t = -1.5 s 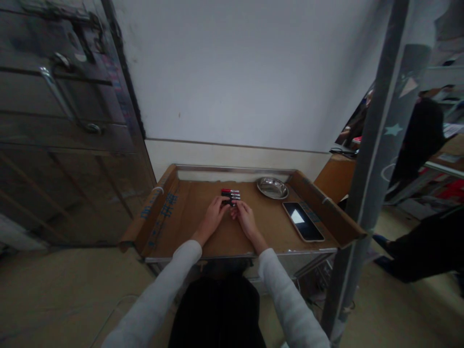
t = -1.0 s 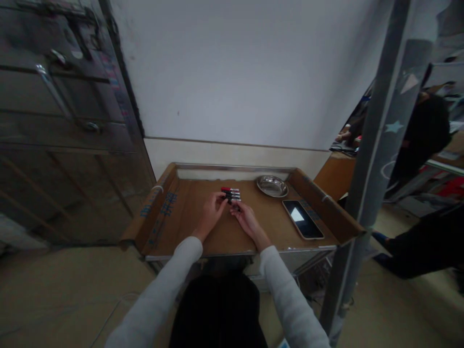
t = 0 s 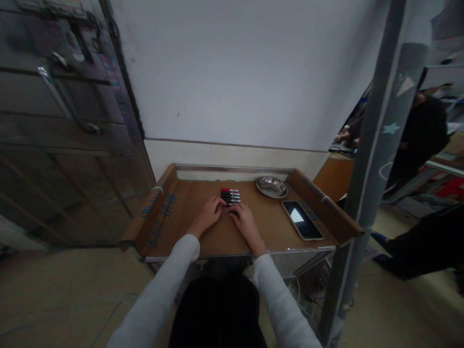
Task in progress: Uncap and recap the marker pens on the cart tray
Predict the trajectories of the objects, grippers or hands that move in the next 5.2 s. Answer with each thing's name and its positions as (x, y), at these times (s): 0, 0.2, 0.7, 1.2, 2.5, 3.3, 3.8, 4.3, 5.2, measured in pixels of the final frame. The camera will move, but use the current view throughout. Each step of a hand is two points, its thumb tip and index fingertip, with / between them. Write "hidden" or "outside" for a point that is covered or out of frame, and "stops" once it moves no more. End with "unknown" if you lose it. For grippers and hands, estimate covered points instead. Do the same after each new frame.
black marker pen: (229, 205) (230, 205) (229, 204) (229, 204) (229, 203) (230, 204) (231, 203) (230, 204) (217, 195)
left hand: (219, 207)/(226, 205) (225, 211)/(228, 210) (216, 200)/(218, 199) (202, 202)/(203, 199) (226, 200)/(227, 200) (230, 202)/(232, 202) (231, 205)/(234, 203) (233, 207)/(233, 203) (222, 196)/(223, 194)
right hand: (231, 213)/(227, 211) (234, 211)/(230, 211) (245, 204)/(241, 202) (252, 207)/(248, 202) (239, 208)/(240, 205) (240, 204)/(237, 203) (241, 206)/(233, 202) (244, 204)/(240, 202) (240, 207)/(237, 191)

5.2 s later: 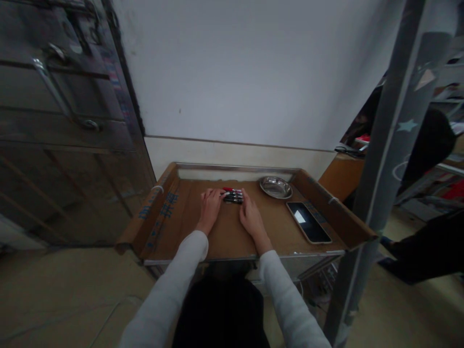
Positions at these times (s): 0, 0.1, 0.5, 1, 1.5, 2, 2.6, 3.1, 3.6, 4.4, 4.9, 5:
black marker pen: (220, 195) (211, 194) (204, 195) stops
black marker pen: (233, 200) (233, 200) (233, 200) (233, 199) (233, 201) (230, 203) (204, 197) stops
left hand: (225, 196)/(226, 194) (220, 194)/(221, 193) (218, 197)/(221, 196) (229, 204)/(229, 204) (234, 207)/(236, 199) (232, 204)/(232, 203) (210, 196)/(209, 194) (229, 200)/(231, 199) (228, 197)/(233, 195) (229, 199)/(238, 198) stops
right hand: (243, 208)/(241, 192) (246, 208)/(240, 198) (242, 205)/(241, 203) (237, 204)/(235, 204) (250, 203)/(248, 203) (238, 207)/(235, 197) stops

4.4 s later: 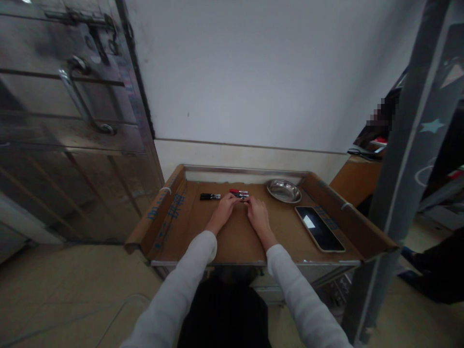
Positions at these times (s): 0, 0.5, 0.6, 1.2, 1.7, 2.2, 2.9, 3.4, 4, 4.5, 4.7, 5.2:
black marker pen: (239, 199) (239, 200) (240, 200) (239, 199) (239, 200) (239, 199) (231, 202) (208, 202) stops
left hand: (236, 201)/(244, 200) (238, 201)/(243, 200) (238, 201)/(242, 200) (239, 198)/(238, 197) (242, 200)/(240, 199) (238, 204)/(243, 197) (233, 205)/(237, 202) (210, 202)/(216, 199) (233, 198)/(236, 198) (236, 199)/(241, 200) (238, 199)/(242, 197) (242, 202)/(243, 196)
right hand: (248, 203)/(245, 203) (246, 203)/(243, 203) (248, 202)/(244, 201) (249, 201)/(246, 200) (247, 201)/(244, 201) (255, 202)/(252, 201) (243, 212)/(239, 195) (250, 204)/(246, 197) (245, 200)/(245, 199) (247, 198)/(244, 198) (244, 200)/(240, 199) (255, 201)/(253, 200)

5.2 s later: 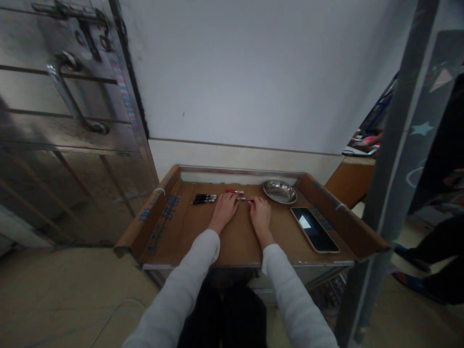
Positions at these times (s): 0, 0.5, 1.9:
black marker pen: (236, 199) (235, 207) (203, 203)
left hand: (237, 203)/(239, 197) (235, 209)/(236, 207) (212, 206)/(216, 201)
right hand: (251, 202)/(248, 202) (250, 205)/(246, 205) (242, 200)/(241, 195)

